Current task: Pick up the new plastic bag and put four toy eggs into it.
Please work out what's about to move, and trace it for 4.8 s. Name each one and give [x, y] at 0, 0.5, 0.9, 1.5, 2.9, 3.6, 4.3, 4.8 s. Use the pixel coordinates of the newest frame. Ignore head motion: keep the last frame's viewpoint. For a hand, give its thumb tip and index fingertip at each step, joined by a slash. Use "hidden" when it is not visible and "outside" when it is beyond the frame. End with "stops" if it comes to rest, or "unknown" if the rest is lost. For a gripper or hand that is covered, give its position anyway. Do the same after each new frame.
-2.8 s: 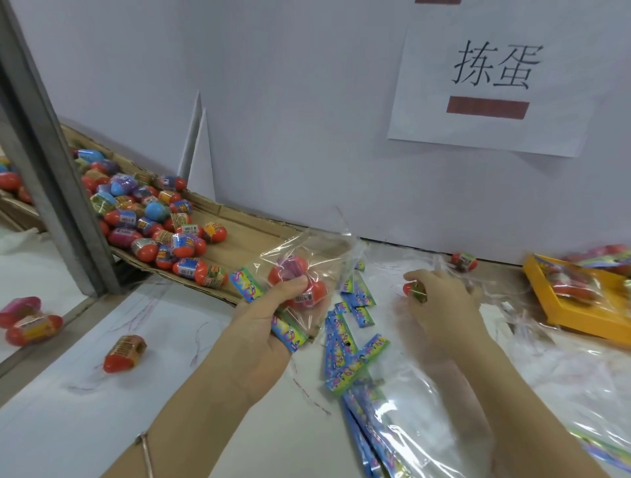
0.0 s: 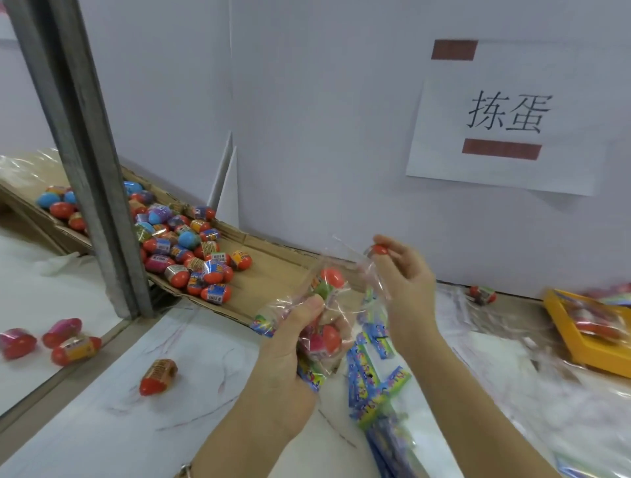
clear plastic bag with colorful header: [320, 315] [340, 326] [338, 325] [335, 334] [383, 355] [378, 375] [366, 350] [354, 358]
red toy egg with green label: [326, 283] [354, 305] [346, 298] [348, 305] [364, 322] [363, 372] [347, 335] [343, 342]
red toy egg with olive barcode label: [379, 252] [407, 300] [401, 302] [381, 329] [402, 337] [396, 367] [375, 344] [373, 353]
red toy egg with pink label: [323, 340] [338, 354] [334, 355] [336, 358] [403, 366] [393, 365] [384, 364] [372, 380]
red toy egg with pink label: hidden hidden hidden [309, 329] [373, 369] [375, 401] [354, 367] [342, 380]
thin adhesive backing strip: hidden hidden hidden hidden hidden hidden [367, 287] [352, 291]
left hand: [325, 306]/[335, 298] [346, 319]/[354, 305] [342, 317]/[351, 294] [347, 319]/[357, 302] [351, 309]/[368, 307] [363, 315]/[372, 313] [342, 319]/[356, 308] [338, 315]/[332, 284]
right hand: [365, 259]/[367, 241] [385, 296]/[396, 274] [381, 294]/[395, 274] [382, 322]/[378, 304] [385, 297]/[372, 285] [372, 312]/[363, 278] [368, 315]/[363, 314] [372, 294]/[379, 286]

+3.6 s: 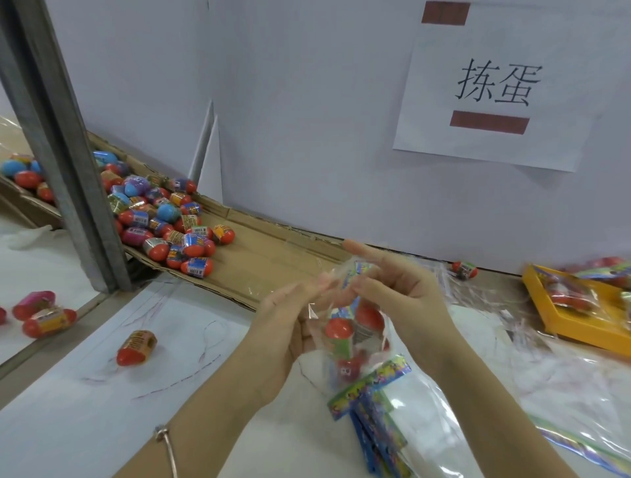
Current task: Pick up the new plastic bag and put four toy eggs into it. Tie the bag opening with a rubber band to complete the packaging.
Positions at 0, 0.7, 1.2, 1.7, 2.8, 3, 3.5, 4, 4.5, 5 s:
clear plastic bag with colorful header: [355, 340] [344, 317] [332, 325] [343, 330] [313, 317] [309, 315] [297, 310] [321, 312] [356, 319] [343, 319]
red toy egg with green label: [340, 337] [324, 302] [320, 308] hidden hidden [296, 297] [284, 295] [306, 292] [334, 299] [322, 292]
red toy egg with olive barcode label: [368, 325] [347, 303] [345, 311] hidden hidden [320, 299] [308, 294] [334, 292] [368, 297] [354, 293]
red toy egg with pink label: [370, 330] [362, 330] [349, 345] hidden hidden [322, 330] [314, 323] [341, 327] [377, 333] [362, 329]
red toy egg with pink label: [351, 365] [332, 333] [320, 345] hidden hidden [296, 332] [290, 327] [312, 330] [344, 335] [331, 330]
thin adhesive backing strip: hidden [347, 255] [331, 259] hidden [391, 254] hidden hidden hidden hidden hidden
left hand: [341, 281]/[352, 281] [321, 287]/[336, 277] [317, 283]/[312, 252] [345, 303]/[342, 251] unknown
right hand: [351, 280]/[342, 246] [345, 281]/[342, 282] [352, 262]/[358, 253] [355, 256]/[347, 260] [430, 243]/[428, 250] [418, 274]/[418, 280] [412, 308]/[408, 311] [418, 276]/[414, 256] [374, 266]/[362, 262] [370, 270]/[364, 273]

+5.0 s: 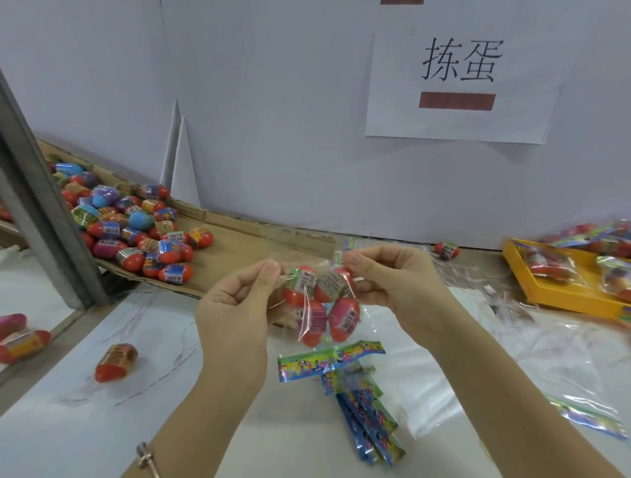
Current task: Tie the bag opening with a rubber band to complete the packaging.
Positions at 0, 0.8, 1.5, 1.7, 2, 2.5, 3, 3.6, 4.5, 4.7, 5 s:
clear plastic bag with colorful header: [323, 310] [324, 312] [347, 319] [349, 319] [353, 318] [355, 319] [356, 320] [334, 259] [319, 257] [319, 259] [316, 267]
red toy egg with green label: [300, 286] [303, 287] [318, 293] [317, 294] [317, 298] [319, 293] [323, 292] [314, 268] [335, 288] [339, 292] [337, 294]
red toy egg with olive barcode label: [332, 284] [336, 289] [353, 290] [351, 290] [352, 289] [355, 290] [352, 294] [351, 255] [310, 293] [309, 295] [308, 302]
red toy egg with pink label: [343, 318] [346, 325] [369, 325] [368, 323] [373, 320] [376, 322] [372, 326] [357, 291] [337, 247] [337, 247] [333, 252]
red toy egg with pink label: [312, 323] [311, 326] [332, 332] [331, 332] [338, 333] [339, 334] [338, 334] [323, 299] [305, 255] [304, 253] [301, 259]
left hand: [275, 265]/[278, 262] [286, 274]/[298, 256] [295, 284]/[305, 292] [292, 287]/[304, 298] [287, 299]/[303, 305] [335, 324]/[309, 301] [332, 320]/[312, 299] [255, 243]/[315, 273] [298, 287]/[294, 262] [313, 297]/[291, 264] [305, 285]/[300, 264]
right hand: [346, 259]/[341, 263] [360, 270]/[352, 260] [377, 267]/[382, 261] [378, 267]/[383, 261] [376, 267]/[382, 258] [382, 266]/[383, 258] [357, 304]/[333, 270] [346, 275]/[335, 245] [320, 285]/[314, 273] [328, 269]/[315, 275] [325, 270]/[315, 272]

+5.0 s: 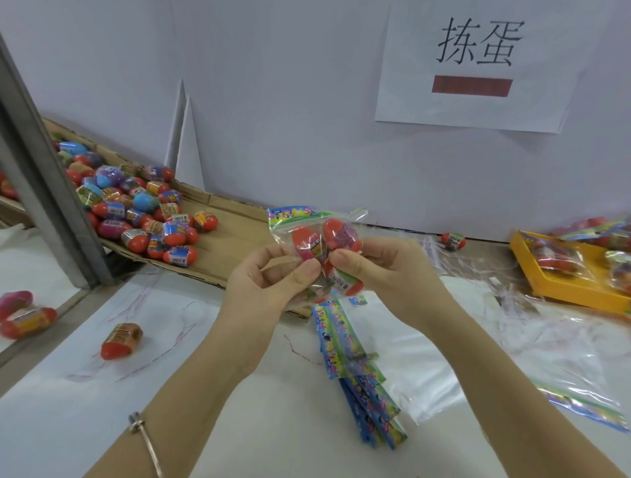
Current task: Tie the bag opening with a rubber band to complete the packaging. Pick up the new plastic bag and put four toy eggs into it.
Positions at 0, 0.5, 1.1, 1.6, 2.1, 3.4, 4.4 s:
clear plastic bag with colorful header: [323, 251] [332, 237] [371, 204] hidden hidden hidden hidden
red toy egg with green label: [344, 279] [355, 271] [393, 224] hidden hidden hidden hidden
red toy egg with olive barcode label: [314, 286] [321, 265] [362, 233] hidden hidden hidden hidden
red toy egg with pink label: [341, 237] [352, 223] [393, 189] hidden hidden hidden hidden
red toy egg with pink label: [309, 242] [319, 229] [360, 195] hidden hidden hidden hidden
clear plastic bag with colorful header: hidden hidden hidden hidden [375, 338] [356, 340] [405, 314]
left hand: [313, 268]/[307, 249] [303, 262]/[315, 241] [292, 272]/[314, 268] unknown
right hand: [334, 254]/[323, 256] [343, 255]/[332, 235] [385, 237]/[383, 220] unknown

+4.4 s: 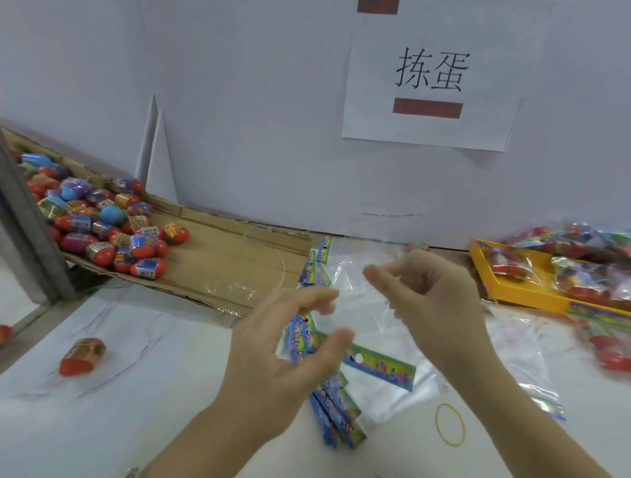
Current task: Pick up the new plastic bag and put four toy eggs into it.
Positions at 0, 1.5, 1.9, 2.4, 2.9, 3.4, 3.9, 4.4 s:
clear plastic bag with colorful header: [373, 320] [319, 303] [303, 280] [318, 298] [308, 297] [295, 298] [282, 296] [313, 305]
red toy egg with blue label: hidden [239, 220] [373, 224] [365, 248] [378, 284] [350, 279] [323, 302] [342, 320]
light blue toy egg: hidden [248, 213] [379, 264] stops
left hand: [359, 335]/[345, 289] [302, 283]/[292, 290] [301, 272]/[294, 278] [348, 308]/[330, 282] [330, 305]/[317, 276] [334, 302]/[316, 276] [328, 303]/[315, 270] [346, 313]/[353, 278]
right hand: [362, 268]/[376, 282] [234, 229]/[222, 206] [365, 241]/[370, 200] [361, 261]/[358, 229] [358, 293]/[344, 284] [325, 300]/[336, 272] [324, 313]/[320, 292] [341, 332]/[311, 275]

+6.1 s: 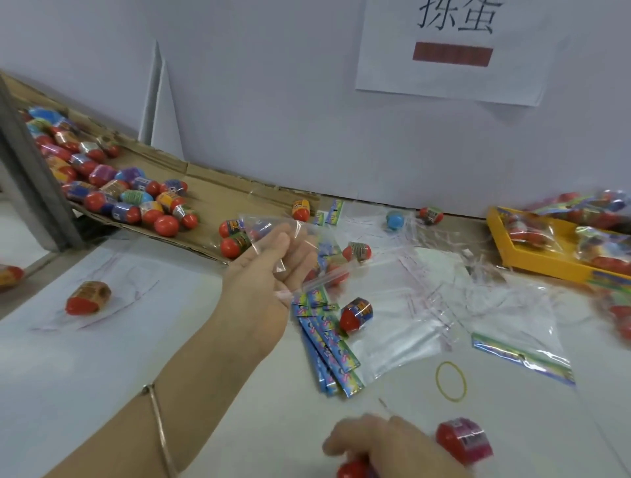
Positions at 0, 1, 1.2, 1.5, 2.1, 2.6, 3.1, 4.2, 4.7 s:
clear plastic bag with colorful header: [291, 254] [266, 223] [272, 207] [275, 202] [290, 220] [302, 224] [320, 237] [287, 242] hidden
red toy egg with blue label: [357, 469] [306, 279] [323, 258] [324, 271] [301, 254] [342, 240] [317, 264] [325, 312] [411, 398]
left hand: [287, 239]/[295, 228] [274, 217]/[295, 212] [267, 214]/[291, 205] [267, 213]/[295, 228] [299, 222]/[316, 211] [340, 253]/[353, 240] [314, 226]/[347, 230] [293, 225]/[316, 223] unknown
right hand: [305, 459]/[289, 469] [271, 280]/[274, 254] [299, 258]/[293, 226] [312, 272]/[309, 249] [307, 263]/[301, 224] [332, 257]/[340, 199] [313, 256]/[321, 247] [322, 249]/[338, 261] unknown

